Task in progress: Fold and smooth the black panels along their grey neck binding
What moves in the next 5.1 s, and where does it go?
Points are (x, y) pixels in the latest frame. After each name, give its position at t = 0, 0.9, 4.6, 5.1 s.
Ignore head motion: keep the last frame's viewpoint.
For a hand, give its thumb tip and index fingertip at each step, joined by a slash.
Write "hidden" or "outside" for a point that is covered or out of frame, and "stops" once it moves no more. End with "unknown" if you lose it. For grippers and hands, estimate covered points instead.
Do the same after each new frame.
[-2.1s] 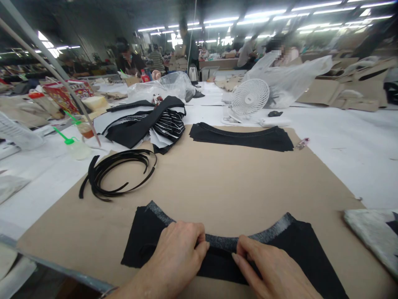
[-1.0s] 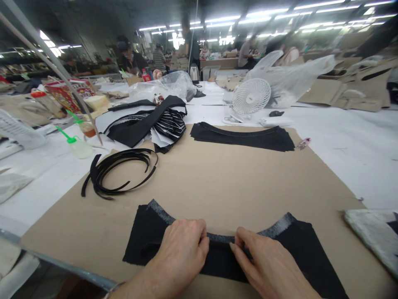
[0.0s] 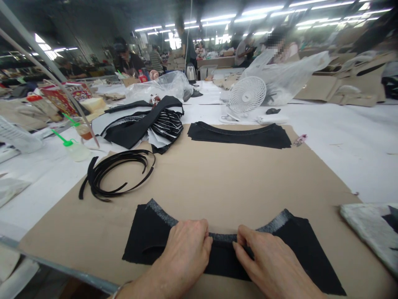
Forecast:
black fabric panel with grey neck edge: (224, 257) (224, 258) (241, 259) (216, 256)
left hand: (207, 236)/(205, 244) (205, 233)/(204, 243) (242, 266)/(244, 254) (237, 274)/(244, 256)
right hand: (240, 241)/(240, 252) (239, 239)/(241, 251) (305, 223)/(300, 219) (325, 245)/(304, 224)

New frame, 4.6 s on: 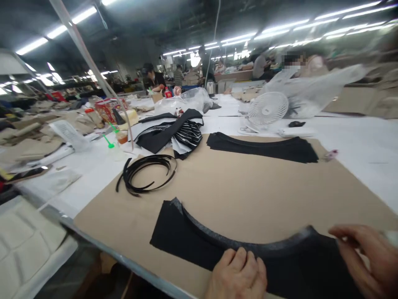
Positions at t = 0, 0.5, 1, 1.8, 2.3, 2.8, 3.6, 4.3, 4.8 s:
black fabric panel with grey neck edge: (255, 266) (230, 260) (237, 265) (235, 263) (236, 263) (239, 267) (234, 264) (228, 263) (225, 262)
thin curved black strip: (243, 252) (232, 249) (233, 250) (233, 250) (234, 249) (236, 251) (233, 250) (226, 250) (225, 250)
left hand: (256, 272)/(258, 261) (251, 277)/(259, 262) (200, 241)/(211, 231) (193, 234)/(190, 243) (191, 234)/(190, 243) (195, 233)/(191, 242) (183, 225)/(181, 233) (168, 221)/(170, 223) (168, 216)/(169, 220)
right hand: (324, 238)/(319, 234) (348, 265)/(325, 241) (259, 273)/(229, 252) (255, 268)/(229, 254) (254, 267)/(228, 253) (218, 261)/(202, 249) (213, 265)/(199, 244) (210, 259)/(195, 243) (208, 255)/(193, 240)

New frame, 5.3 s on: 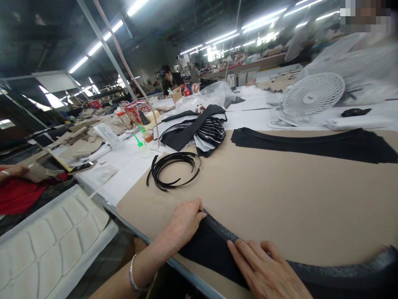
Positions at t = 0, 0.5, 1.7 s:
black fabric panel with grey neck edge: (277, 281) (275, 276) (237, 263)
thin curved black strip: (275, 266) (273, 263) (244, 253)
left hand: (202, 214)/(202, 215) (197, 211)/(199, 214) (193, 206)/(198, 214)
right hand: (253, 266)/(231, 246) (252, 263)/(230, 244) (205, 211)/(201, 215)

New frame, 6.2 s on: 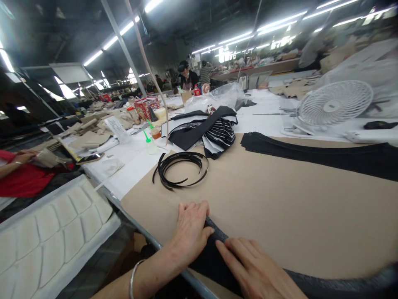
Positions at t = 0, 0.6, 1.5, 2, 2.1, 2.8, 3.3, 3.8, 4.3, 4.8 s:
black fabric panel with grey neck edge: (274, 286) (257, 273) (254, 270) (259, 274) (258, 275) (263, 278) (260, 277) (256, 276) (250, 270) (245, 267)
thin curved black strip: (271, 272) (257, 265) (254, 262) (257, 266) (257, 265) hidden hidden hidden hidden hidden
left hand: (210, 227)/(209, 219) (200, 215)/(204, 210) (199, 215)/(202, 210) (190, 215)/(201, 216) (194, 211)/(202, 207) (202, 222)/(206, 222) (195, 218)/(205, 225) (188, 220)/(208, 227) (184, 219)/(199, 220) (186, 224)/(199, 219)

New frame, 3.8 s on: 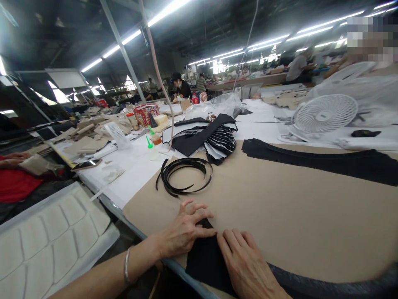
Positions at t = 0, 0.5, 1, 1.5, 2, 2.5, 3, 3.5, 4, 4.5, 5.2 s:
black fabric panel with grey neck edge: (274, 285) (267, 279) (261, 276) (261, 275) (261, 275) (261, 275) (259, 275) (259, 273) (258, 272) (259, 273) (266, 281)
left hand: (197, 228)/(218, 235) (194, 228)/(209, 228) (195, 232)/(209, 227) (195, 232)/(208, 228) (199, 220)/(208, 217) (199, 217)/(206, 222) (200, 220)/(206, 223) (199, 220)/(206, 223) (199, 221)/(206, 223) (189, 215)/(200, 217) (198, 226)/(211, 219)
right hand: (231, 253)/(217, 241) (218, 240)/(210, 231) (219, 238)/(207, 228) (220, 234)/(210, 226) (214, 234)/(206, 227) (214, 235)/(206, 228) (217, 235)/(207, 221) (217, 238)/(204, 229) (219, 241)/(204, 225) (219, 242)/(205, 226) (219, 239)/(210, 225)

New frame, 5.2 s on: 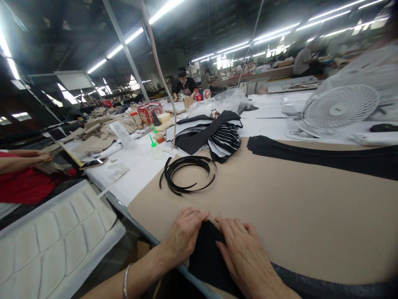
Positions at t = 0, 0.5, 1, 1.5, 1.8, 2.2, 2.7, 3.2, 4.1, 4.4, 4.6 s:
black fabric panel with grey neck edge: (274, 285) (274, 284) (279, 291) (286, 296) outside outside outside outside outside outside outside
left hand: (202, 225)/(215, 218) (203, 226)/(216, 226) (206, 236)/(217, 229) (204, 235)/(219, 230) (205, 231)/(215, 227) (228, 247)/(240, 249) (234, 247)/(251, 259) (235, 251)/(257, 263) (234, 274)/(256, 259) (239, 290)/(256, 265) (230, 281)/(250, 262)
right hand: (224, 239)/(214, 224) (226, 243)/(217, 235) (229, 248)/(217, 235) (237, 250)/(230, 241) (240, 255)/(235, 244) (254, 260)/(249, 257) (262, 267)/(260, 266) (268, 271)/(264, 270) (274, 281)/(261, 280) (281, 294)/(262, 285) (289, 298)/(268, 290)

